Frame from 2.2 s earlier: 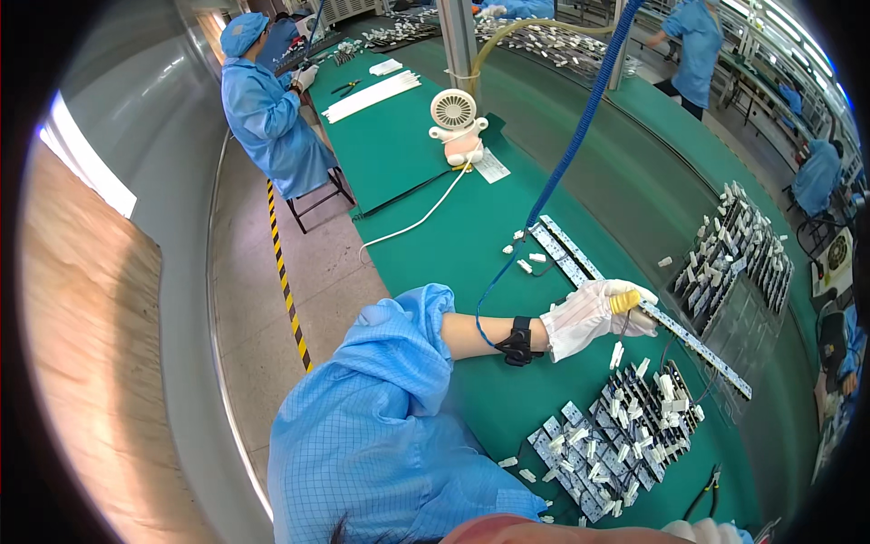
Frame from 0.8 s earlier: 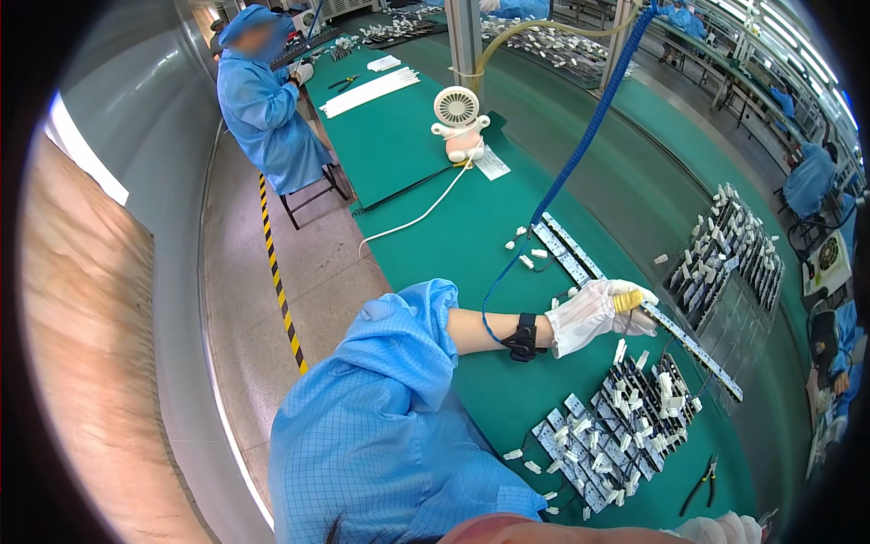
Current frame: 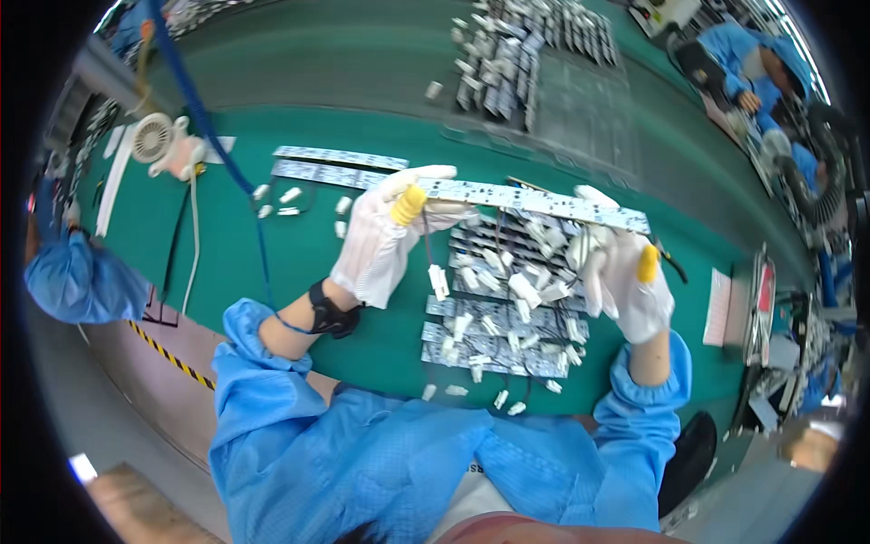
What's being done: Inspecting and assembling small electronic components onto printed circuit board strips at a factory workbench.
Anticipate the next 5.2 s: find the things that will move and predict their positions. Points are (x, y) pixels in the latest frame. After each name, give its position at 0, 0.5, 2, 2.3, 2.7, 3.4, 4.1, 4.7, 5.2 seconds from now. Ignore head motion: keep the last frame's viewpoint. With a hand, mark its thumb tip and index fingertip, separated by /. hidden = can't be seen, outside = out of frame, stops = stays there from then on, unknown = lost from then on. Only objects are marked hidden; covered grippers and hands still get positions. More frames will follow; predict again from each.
long LED circuit board strip: (533, 201) (539, 240) (534, 246) (532, 242) (535, 249) (536, 250) (552, 251) (546, 253) (515, 250)
black and yellow cutting pliers: (666, 257) (666, 257) (666, 257) (666, 257) (666, 257) (666, 257) (666, 257) (667, 230) (583, 249)
left hand: (417, 186)/(450, 174) (454, 247)/(450, 187) (447, 258)/(447, 206) (451, 252)/(453, 196) (454, 272)/(456, 214) (453, 266)/(447, 220) (467, 224)/(481, 206) (476, 233)/(484, 213) (434, 253)/(462, 234)
right hand: (653, 284)/(585, 211) (634, 266)/(608, 228) (658, 274)/(624, 232) (664, 273)/(621, 234) (671, 286)/(625, 233) (676, 287)/(622, 240) (673, 289)/(685, 256) (671, 256)/(661, 224) (577, 271)/(583, 234)

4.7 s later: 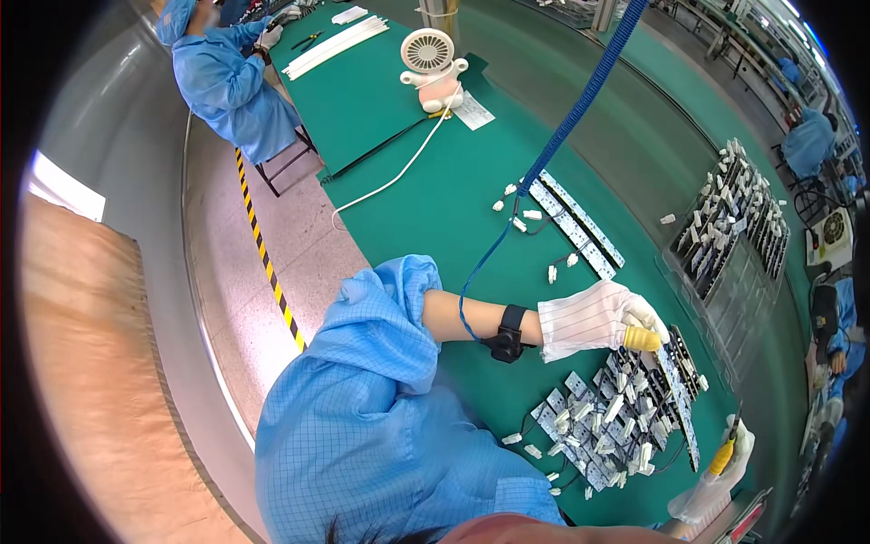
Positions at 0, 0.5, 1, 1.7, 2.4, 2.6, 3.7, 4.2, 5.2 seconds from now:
long LED circuit board strip: (678, 394) (657, 378) (646, 386) (679, 396) (678, 380) (678, 385) (675, 388) stops
black and yellow cutting pliers: (734, 428) (695, 406) (673, 389) (705, 461) hidden hidden hidden hidden (724, 452)
left hand: (652, 351)/(658, 339) (608, 342)/(636, 343) (624, 365)/(623, 335) (651, 350)/(661, 340) (638, 362)/(652, 330) (639, 364)/(654, 332) (633, 374)/(640, 323) (637, 338)/(635, 308) (637, 314)/(634, 274)
right hand: (724, 448)/(732, 421) (685, 418)/(702, 397) (659, 409)/(692, 379) (696, 470)/(718, 459) (717, 438)/(713, 403) (713, 454)/(712, 408) (727, 464)/(721, 413) (720, 465)/(715, 416) (711, 455)/(706, 416)

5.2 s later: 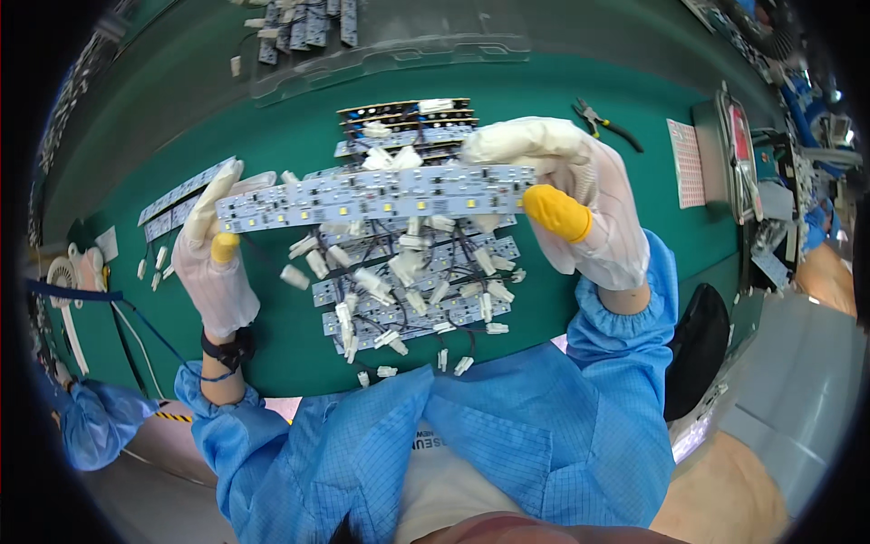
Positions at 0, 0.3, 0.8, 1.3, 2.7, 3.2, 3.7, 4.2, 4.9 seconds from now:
long LED circuit board strip: (374, 196) (373, 188) (362, 199) (363, 182) (349, 175) (382, 171) (367, 175) (188, 167) (176, 189)
short LED circuit board strip: (404, 106) (404, 106) (404, 106) (404, 106) (404, 106) (404, 106) (404, 106) (404, 106) (403, 81)
left hand: (226, 226)/(230, 169) (231, 210)/(242, 168) (243, 283)/(242, 195) (233, 233)/(243, 173) (230, 225)/(240, 159) (246, 199)/(264, 172) (241, 209)/(261, 187) (122, 203)/(130, 178) (206, 249)/(247, 190)
right hand: (534, 206)/(479, 141) (556, 196)/(477, 146) (545, 159)/(500, 111) (523, 171)/(479, 129) (525, 184)/(482, 130) (536, 179)/(503, 150) (560, 142)/(496, 156) (517, 89)/(501, 59) (493, 67)/(462, 57)

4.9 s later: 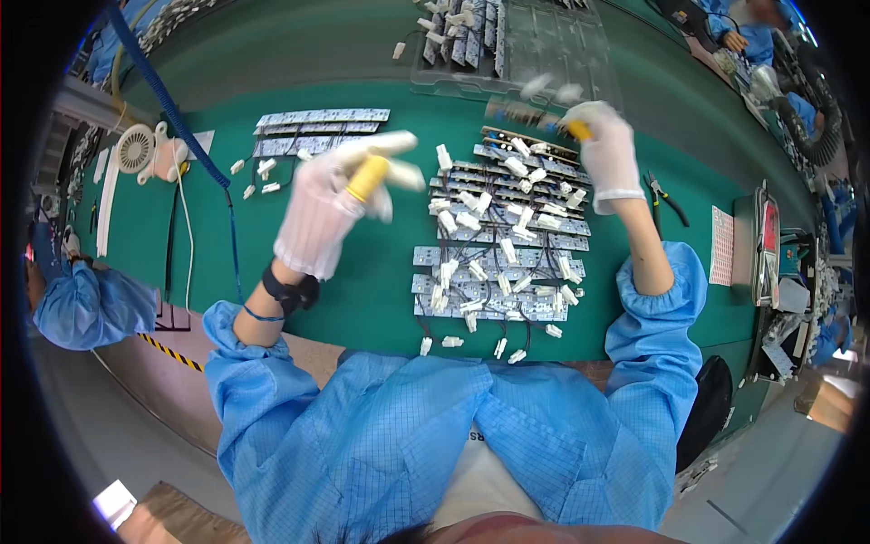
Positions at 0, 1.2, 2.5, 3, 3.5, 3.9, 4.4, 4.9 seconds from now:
short LED circuit board strip: (534, 117) (509, 278) (481, 274) (486, 272) (485, 265) (467, 256) (506, 260) (487, 252)
left hand: (382, 161)/(404, 144) (461, 312)/(440, 242) (415, 284)/(407, 214) (432, 319)/(424, 219) (429, 300)/(413, 207) (414, 277)/(410, 195) (422, 244)/(426, 225) (405, 241)/(406, 215)
right hand: (591, 128)/(571, 114) (608, 285)/(579, 229) (575, 304)/(541, 248) (582, 290)/(559, 241) (584, 280)/(560, 232) (560, 275)/(533, 234) (602, 283)/(550, 228) (610, 262)/(541, 225)

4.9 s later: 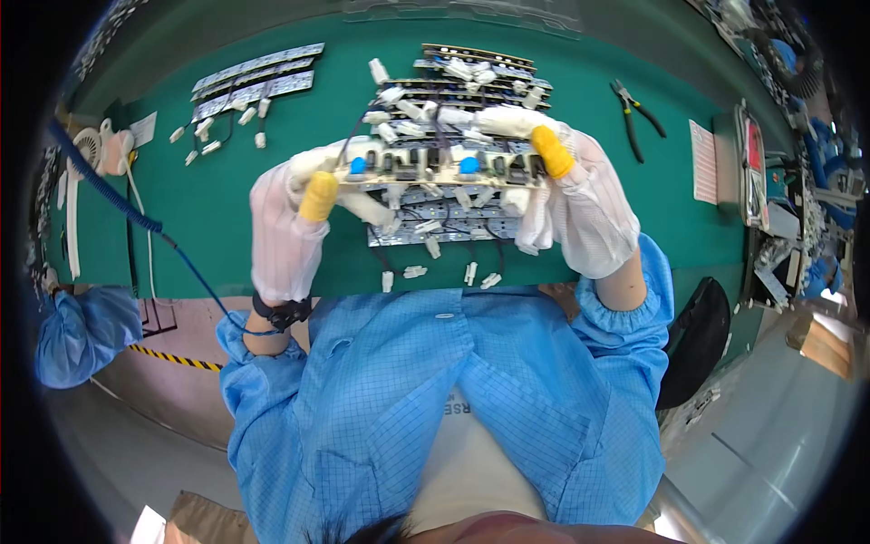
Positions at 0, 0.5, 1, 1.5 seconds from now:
short LED circuit board strip: (438, 165) (283, 48) (258, 51) (258, 51)
short LED circuit board strip: (478, 54) (478, 54) (483, 58) (426, 152)
left hand: (342, 163)/(347, 141) (229, 33)/(249, 40) (206, 41)/(209, 15) (372, 157)/(397, 125)
right hand: (582, 154)/(497, 128) (562, 93)/(533, 61) (540, 61)/(526, 50) (500, 158)/(519, 88)

